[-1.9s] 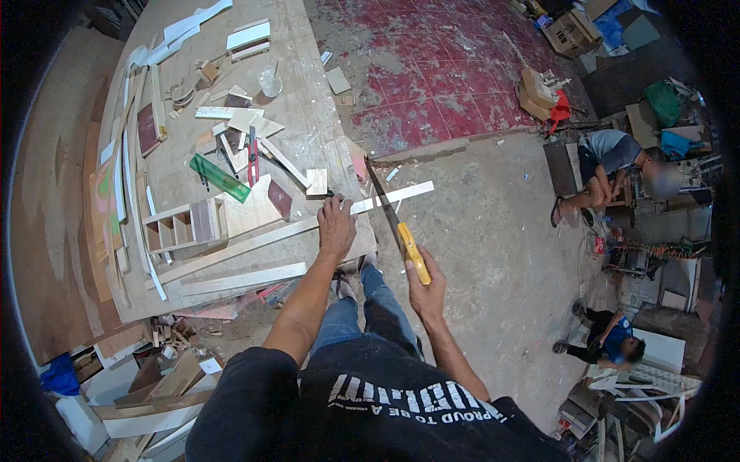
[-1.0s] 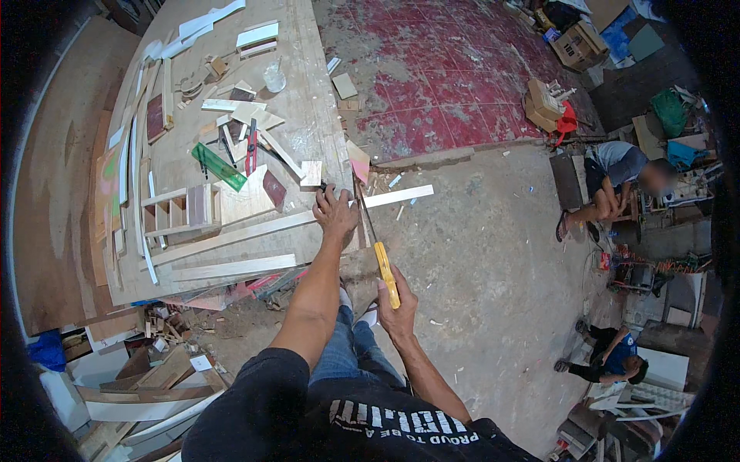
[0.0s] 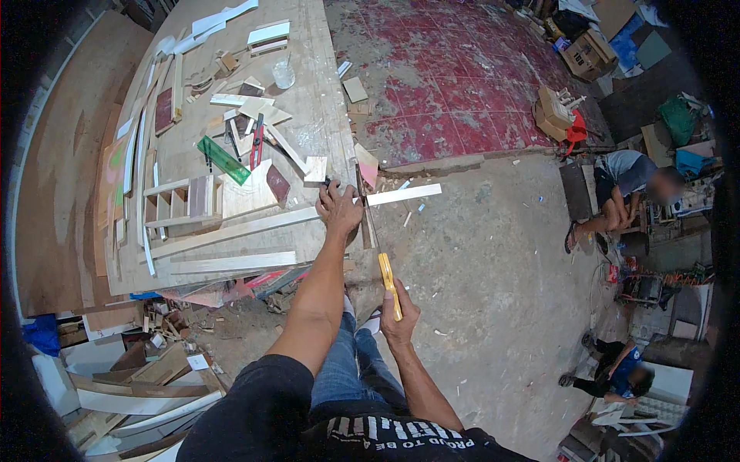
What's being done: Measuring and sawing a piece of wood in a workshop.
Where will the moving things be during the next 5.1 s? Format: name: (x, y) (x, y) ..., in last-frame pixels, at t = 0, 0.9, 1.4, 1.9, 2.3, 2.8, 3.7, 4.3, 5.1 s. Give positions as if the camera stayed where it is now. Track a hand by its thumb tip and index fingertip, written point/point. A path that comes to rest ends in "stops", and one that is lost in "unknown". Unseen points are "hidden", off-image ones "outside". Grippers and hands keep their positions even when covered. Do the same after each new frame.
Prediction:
yellow-handled hand saw: (380, 251) (390, 239) (376, 241) (378, 242) (377, 219) (367, 205) (373, 208) (370, 197) (368, 215)
right hand: (387, 295)/(394, 279) (397, 283)/(407, 266) (383, 287)/(392, 269) (386, 287)/(394, 269) (382, 251)/(389, 234) (372, 234)/(383, 215) (372, 233)/(381, 221) (373, 222)/(381, 209) (371, 250)/(379, 236)

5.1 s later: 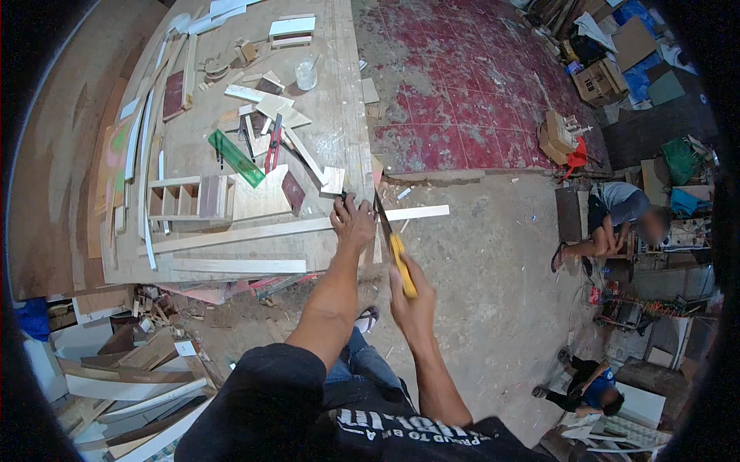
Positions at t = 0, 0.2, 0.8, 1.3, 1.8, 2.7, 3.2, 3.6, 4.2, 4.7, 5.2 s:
yellow-handled hand saw: (394, 240) (400, 220) (396, 243) (395, 244) (397, 220) (403, 204) (402, 214) (399, 210) (398, 244) (400, 234) (401, 220)
left hand: (373, 216)/(366, 205) (382, 215)/(376, 204) (373, 218)/(368, 206) (371, 216)/(366, 206) (379, 216)/(373, 204) (390, 214)/(384, 202) (386, 216)/(382, 205) (382, 218)/(377, 205) (373, 217)/(369, 206) (378, 219)/(376, 208) (379, 218)/(376, 204)
right hand: (395, 275)/(402, 261) (397, 236)/(405, 223) (397, 272)/(405, 255) (400, 273)/(403, 263) (396, 234)/(403, 226) (403, 210)/(411, 197) (402, 226)/(408, 218) (395, 223)/(402, 215) (397, 274)/(406, 257) (400, 253)/(408, 240) (399, 234)/(405, 224)

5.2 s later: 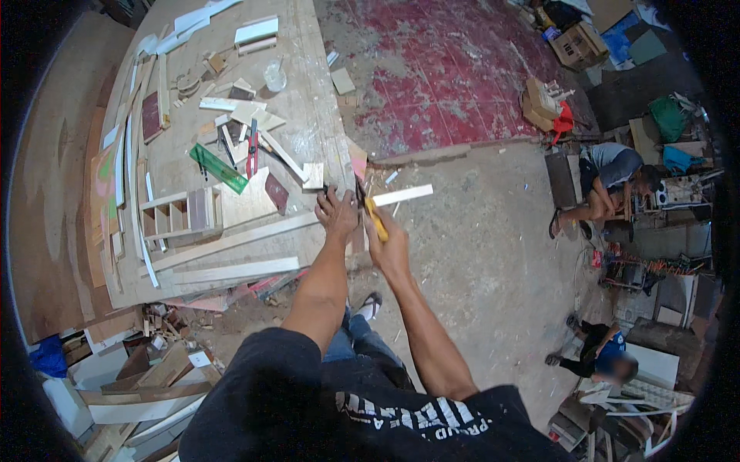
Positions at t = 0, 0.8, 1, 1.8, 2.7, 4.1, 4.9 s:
yellow-handled hand saw: (370, 208) (378, 251) (366, 207) (373, 242) (374, 215) (440, 274) (442, 268)
short pale wood piece: (402, 195) (402, 195) (402, 195) (402, 195) (402, 195) (402, 195) (410, 211)
left hand: (355, 208)/(350, 195) (349, 211)/(345, 201) (354, 206)/(350, 197) (344, 209)/(339, 200) (354, 207)/(350, 196) (384, 272)/(382, 271) (394, 223)/(389, 231)
right hand: (370, 222)/(375, 212) (384, 284)/(390, 266) (365, 224)/(370, 212) (380, 274)/(385, 259) (374, 230)/(380, 220) (432, 316)/(427, 302) (433, 309)/(432, 303)

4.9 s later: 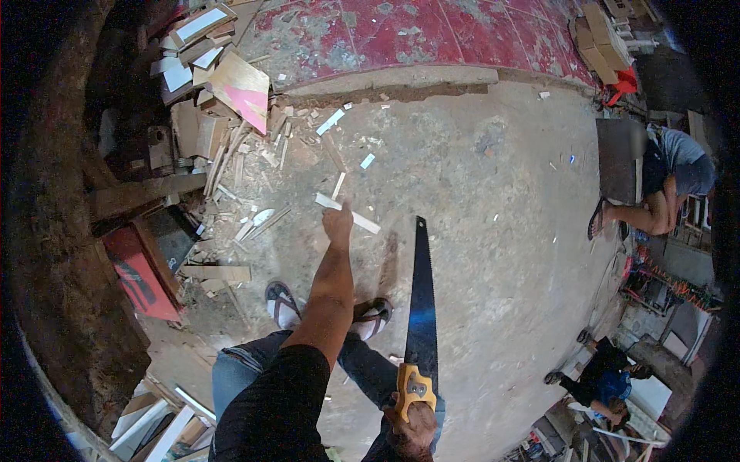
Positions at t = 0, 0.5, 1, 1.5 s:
yellow-handled hand saw: (421, 329) (409, 341) outside hidden
short pale wood piece: (348, 214) (166, 431) hidden hidden
left hand: (347, 200)/(341, 213) (340, 240)/(325, 226) (109, 435)/(67, 388) (107, 403)/(92, 377)
right hand: (387, 420)/(386, 412) (390, 416)/(387, 404) outside unknown

